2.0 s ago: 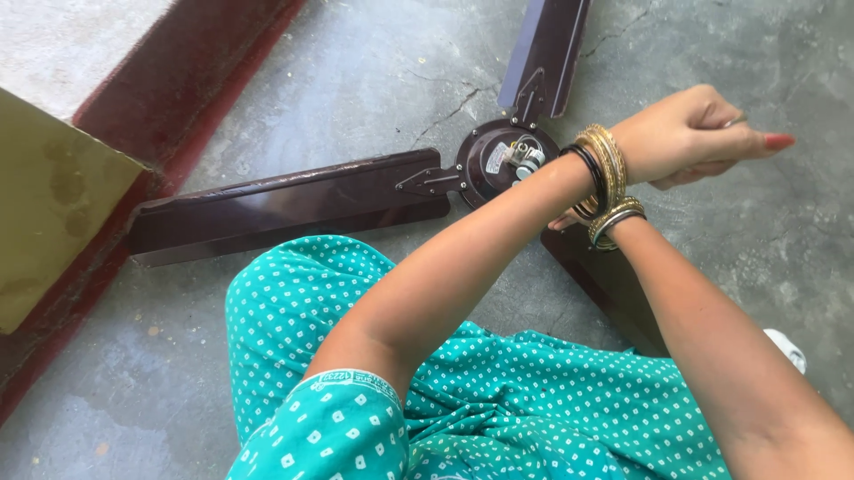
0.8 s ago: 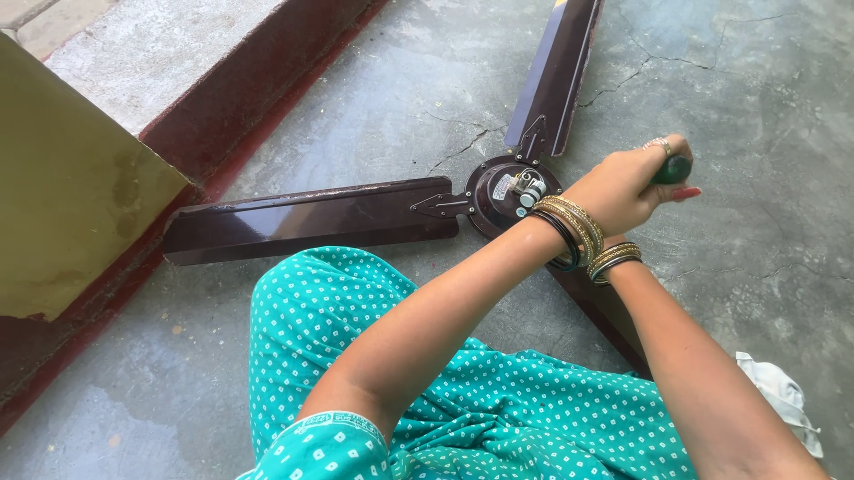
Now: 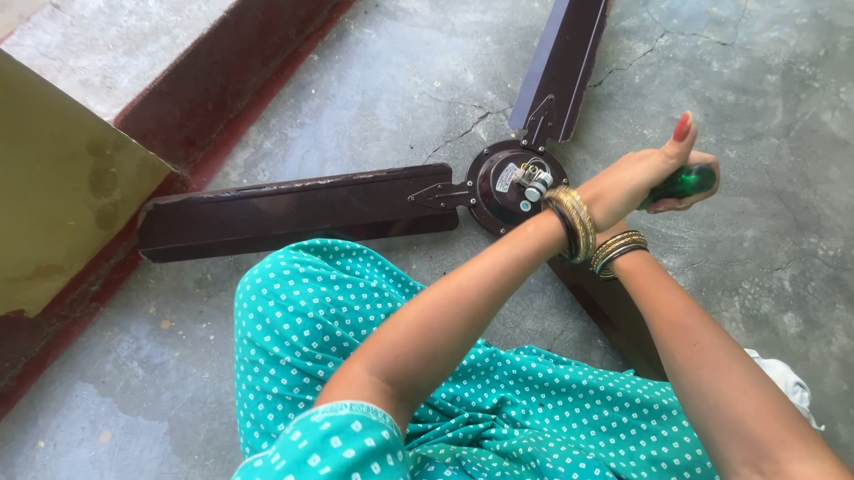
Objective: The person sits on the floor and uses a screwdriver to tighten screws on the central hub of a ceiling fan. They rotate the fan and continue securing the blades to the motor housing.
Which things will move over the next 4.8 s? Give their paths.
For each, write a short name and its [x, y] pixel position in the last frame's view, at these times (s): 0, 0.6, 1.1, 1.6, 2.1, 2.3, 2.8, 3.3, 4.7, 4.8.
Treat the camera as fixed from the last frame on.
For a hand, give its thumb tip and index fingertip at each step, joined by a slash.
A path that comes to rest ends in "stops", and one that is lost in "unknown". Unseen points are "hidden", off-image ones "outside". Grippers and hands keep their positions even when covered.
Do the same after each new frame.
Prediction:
green-handled screwdriver with yellow sleeve: [657, 191] [656, 197] [631, 210] [601, 266] [621, 230] [683, 232] [694, 191] [681, 170] [680, 184] [684, 188]
left hand: [685, 126]/[675, 202] [725, 139]/[657, 200] [764, 172]/[678, 214] [715, 316]/[679, 333] [609, 315]/[634, 294] [524, 262]/[537, 247] [495, 241]/[497, 236] [486, 228]/[480, 220] [500, 226]/[491, 212] [500, 227]/[485, 218]
right hand: [555, 208]/[563, 189] [564, 214]/[579, 196] [548, 218]/[558, 211] [565, 236]/[559, 224] [614, 232]/[606, 206] [606, 217]/[594, 210] [613, 198]/[593, 198] [589, 199]/[580, 198] [594, 195]/[601, 200] [593, 202]/[605, 205]

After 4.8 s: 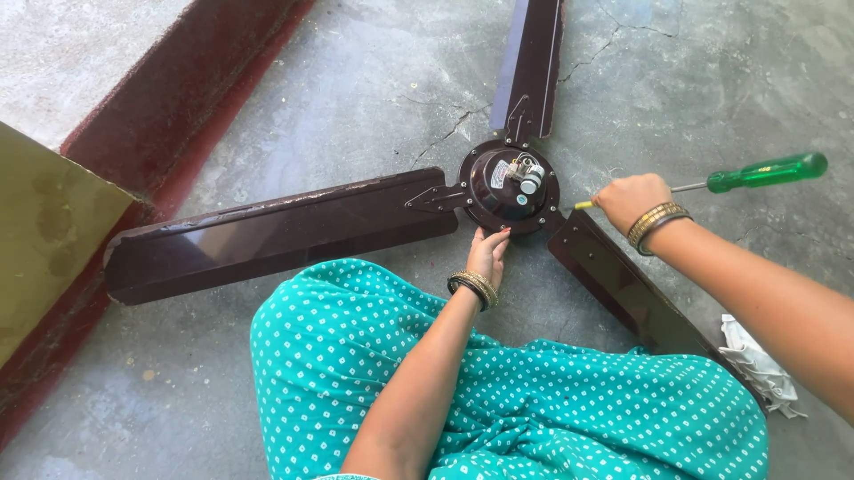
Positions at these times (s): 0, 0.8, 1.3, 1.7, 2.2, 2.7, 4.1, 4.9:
green-handled screwdriver with yellow sleeve: [685, 188] [696, 187] [670, 172] [660, 168] [678, 172] [609, 218] [699, 236] [685, 184]
right hand: [597, 205]/[608, 207] [610, 201]/[593, 203] [585, 203]/[590, 202] [588, 200]/[596, 202] [575, 202]/[599, 198] [586, 214]/[600, 231] [608, 227]/[587, 215] [592, 209]/[592, 208]

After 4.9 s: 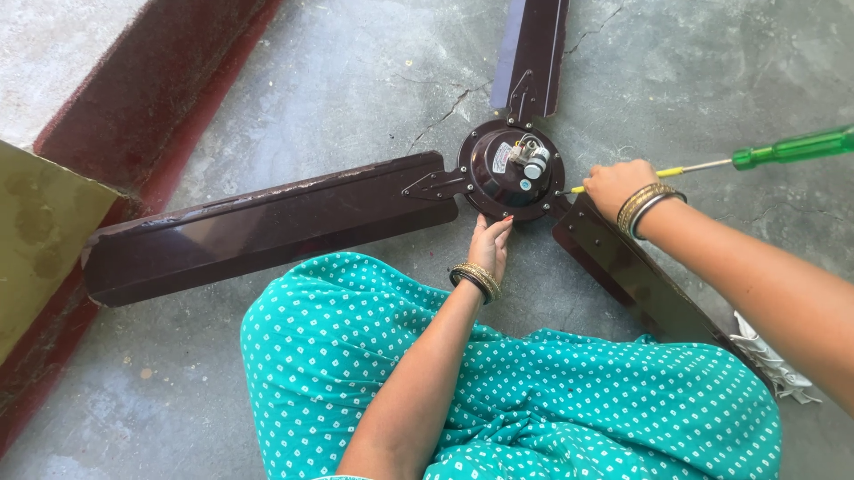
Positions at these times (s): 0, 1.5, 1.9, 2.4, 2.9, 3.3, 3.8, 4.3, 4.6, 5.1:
green-handled screwdriver with yellow sleeve: [701, 167] [683, 146] [677, 211] [681, 249] [692, 225] [693, 176] [681, 167] [674, 160] [668, 152] [669, 169]
brown three-blade ceiling fan: [511, 169] [497, 165] [500, 170] [507, 172] [503, 171] [503, 168] [501, 164] stops
left hand: [509, 220]/[494, 202] [503, 223]/[482, 201] [508, 229]/[486, 207] [497, 214]/[470, 201] [495, 214]/[468, 201] [496, 211]/[465, 199] [495, 208]/[464, 196] stops
right hand: [599, 194]/[600, 193] [558, 192]/[569, 197] [564, 199]/[581, 196] [571, 217]/[578, 212] [572, 215]/[575, 209] [579, 202]/[571, 202] [568, 198]/[572, 196] [574, 194]/[568, 195] [565, 195]/[573, 197] [559, 199]/[568, 196]

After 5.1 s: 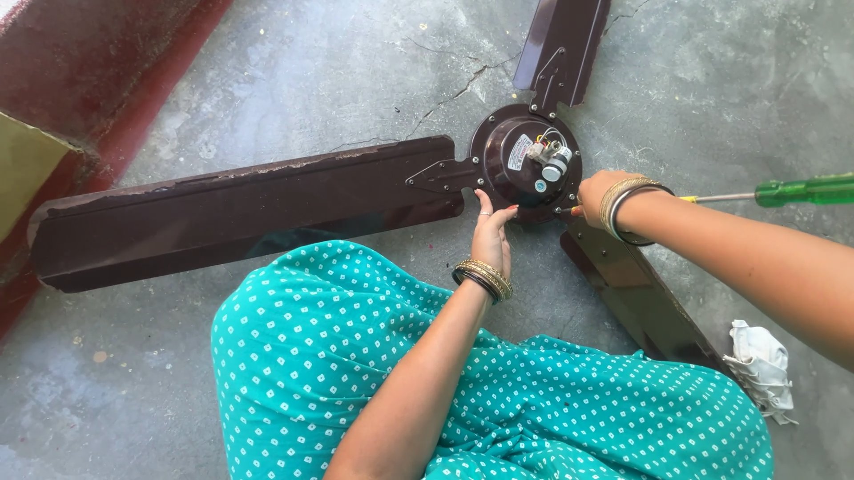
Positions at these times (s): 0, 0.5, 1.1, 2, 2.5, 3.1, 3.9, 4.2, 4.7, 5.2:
green-handled screwdriver with yellow sleeve: [710, 199] [720, 246] [590, 220] [581, 244] [625, 246] [645, 226] [649, 220] [631, 169] [603, 92] [596, 100]
brown three-blade ceiling fan: [524, 163] [526, 163] [548, 165] [549, 160] [533, 168] [529, 163] [521, 159] [518, 156] stops
left hand: [513, 210]/[476, 195] [519, 212]/[478, 195] [525, 212]/[494, 194] [465, 200]/[423, 210] [438, 209]/[423, 208] [432, 203]/[421, 208] [440, 202]/[446, 213] [439, 198]/[449, 217] [444, 198]/[455, 217] [443, 197]/[456, 219]
right hand: [585, 212]/[594, 209] [570, 216]/[581, 233] [589, 225]/[596, 228] [578, 250]/[581, 248] [623, 251]/[623, 241] [642, 236]/[653, 202] [521, 201]/[523, 203] [503, 178]/[507, 180] [495, 176]/[512, 172] [484, 170]/[495, 168]

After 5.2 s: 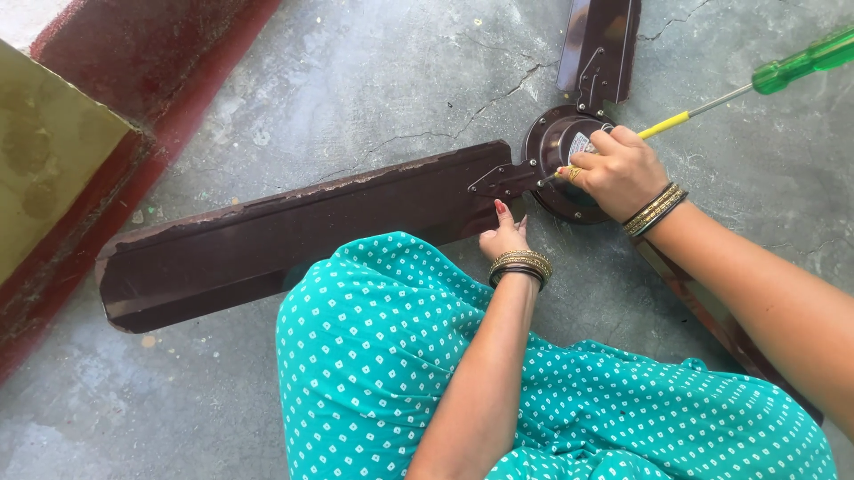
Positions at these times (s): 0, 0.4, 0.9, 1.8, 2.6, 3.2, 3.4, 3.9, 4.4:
green-handled screwdriver with yellow sleeve: [694, 112] [696, 122] [712, 201] [785, 332] [804, 221] [797, 183] [799, 164] [787, 171] [760, 186]
brown three-blade ceiling fan: [576, 161] [574, 160] [579, 161] [561, 178] [565, 172] stops
left hand: [496, 202]/[506, 225] [494, 200]/[504, 225] [493, 203]/[505, 226] [520, 219]/[517, 215] [533, 211]/[535, 209] [537, 212]/[533, 210] [533, 212]/[529, 210] [537, 210]/[524, 208] [539, 209]/[532, 211]
right hand: [563, 177]/[573, 175] [574, 179]/[567, 173] [571, 190]/[562, 182] [673, 257]/[656, 246] [643, 224]/[649, 220] [647, 215]/[639, 211] [638, 207]/[646, 207] [642, 209]/[635, 201] [634, 212]/[632, 209]

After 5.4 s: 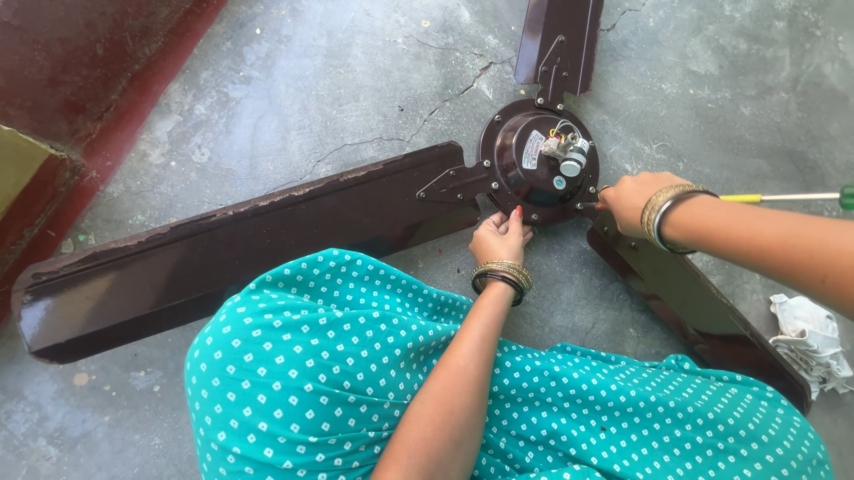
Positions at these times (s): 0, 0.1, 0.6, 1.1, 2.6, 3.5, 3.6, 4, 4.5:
green-handled screwdriver with yellow sleeve: [747, 199] [754, 203] [732, 254] [719, 154] [764, 171] [746, 147] [740, 143] [750, 136] [790, 185]
right hand: [625, 215]/[609, 209] [621, 216]/[615, 210] [603, 211]/[618, 224] [595, 200]/[610, 196] [620, 185]/[618, 182] [618, 188]/[621, 184] [618, 187]/[628, 187] [605, 194]/[630, 189] [596, 196]/[622, 194]

